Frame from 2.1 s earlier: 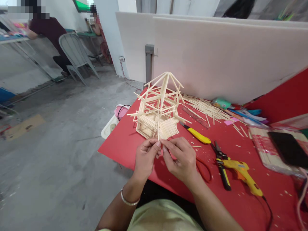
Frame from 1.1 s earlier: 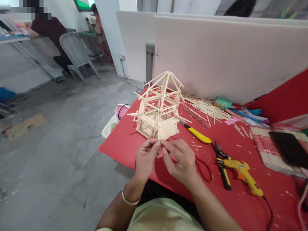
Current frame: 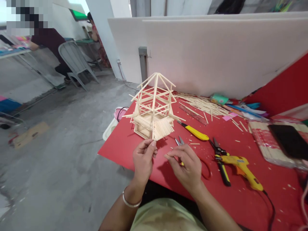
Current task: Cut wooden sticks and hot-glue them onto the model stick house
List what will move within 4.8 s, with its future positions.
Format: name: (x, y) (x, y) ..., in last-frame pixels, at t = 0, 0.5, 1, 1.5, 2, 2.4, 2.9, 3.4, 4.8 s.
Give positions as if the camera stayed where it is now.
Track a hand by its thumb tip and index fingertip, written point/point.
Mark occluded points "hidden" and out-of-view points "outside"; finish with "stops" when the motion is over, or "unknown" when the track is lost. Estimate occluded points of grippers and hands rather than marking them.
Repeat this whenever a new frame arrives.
short wooden stick piece: (154, 140) (156, 141) (156, 140) (157, 141) (159, 140) (162, 151) (179, 155) (182, 160) (157, 141)
left hand: (154, 142)/(155, 142) (155, 142)/(155, 142) (155, 142)/(156, 142) (155, 143)/(155, 142) (157, 142)/(156, 142) (157, 149)/(157, 154) (178, 156)/(178, 164) (181, 161)/(179, 167) (156, 136)/(154, 146)
right hand: (169, 155)/(169, 155) (164, 147)/(161, 143) (160, 144)/(159, 142) (162, 146)/(161, 140) (164, 146)/(163, 141) (168, 150)/(166, 154) (186, 156)/(182, 165) (189, 162)/(182, 165) (164, 144)/(161, 143)

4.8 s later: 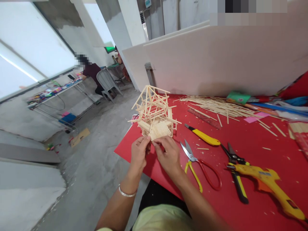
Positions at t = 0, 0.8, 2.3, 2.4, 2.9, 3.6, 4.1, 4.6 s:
short wooden stick piece: (151, 141) (152, 140) (151, 142) (151, 142) (166, 157) (164, 153) (163, 150) (150, 142)
left hand: (150, 136)/(149, 145) (151, 138)/(149, 145) (148, 142)/(149, 143) (149, 142)/(149, 143) (166, 157)/(162, 170) (168, 161)/(171, 162) (153, 149)/(154, 149) (148, 144)/(149, 143)
right hand: (156, 143)/(154, 143) (157, 143)/(155, 143) (157, 143)/(155, 143) (157, 143)/(155, 143) (188, 161)/(184, 158) (184, 163)/(184, 164) (163, 150)/(163, 150) (154, 145)/(152, 142)

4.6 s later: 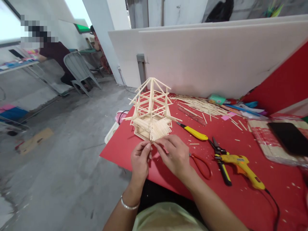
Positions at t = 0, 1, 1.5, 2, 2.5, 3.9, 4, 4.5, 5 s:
scissors with yellow and red handles: (193, 157) (193, 157) (193, 157) (193, 157) (193, 157) (193, 157) (193, 157) (191, 157) (184, 173)
left hand: (149, 145)/(149, 143) (156, 140)/(152, 143) (156, 140)/(153, 144) (155, 140)/(153, 143) (156, 140)/(154, 144) (155, 140)/(152, 143) stops
right hand: (159, 146)/(156, 143) (163, 146)/(160, 144) (165, 145)/(162, 144) (163, 144)/(157, 141) (181, 159)/(178, 153) unknown

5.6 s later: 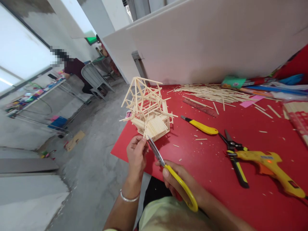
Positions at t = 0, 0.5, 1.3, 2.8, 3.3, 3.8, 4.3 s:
scissors with yellow and red handles: (164, 164) (163, 165) (164, 166) (174, 175) (208, 164) (199, 157) (199, 157)
short wooden stick piece: (176, 146) (176, 146) (176, 146) (176, 146) (176, 146) (176, 146) (152, 143)
left hand: (146, 138)/(145, 141) (146, 138)/(145, 142) (147, 137)/(146, 141) (148, 146)/(149, 146) (177, 144)/(177, 146) (161, 148)/(162, 145) (150, 145)/(152, 146)
right hand: (163, 169)/(157, 167) (161, 170)/(157, 168) (158, 174)/(164, 177) (171, 185)/(173, 181) (209, 176)/(213, 168) (181, 151)/(182, 149) (157, 151)/(152, 147)

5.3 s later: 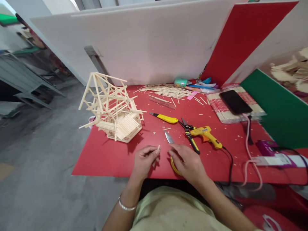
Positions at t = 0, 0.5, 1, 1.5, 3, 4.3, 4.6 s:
scissors with yellow and red handles: (172, 144) (179, 145) (164, 154) (166, 160) (163, 165) hidden (165, 145)
short wooden stick piece: (159, 148) (155, 140) (156, 143) (159, 148) (156, 150) (154, 145) (147, 145)
left hand: (159, 150)/(159, 151) (156, 143)/(156, 144) (156, 146)/(159, 148) (157, 150)/(160, 157) (155, 153)/(156, 161) (155, 146)/(156, 155) (149, 146)/(150, 149)
right hand: (173, 153)/(170, 145) (182, 157)/(183, 143) (160, 161)/(161, 148) (167, 164)/(161, 158) (163, 172)/(156, 163) unknown

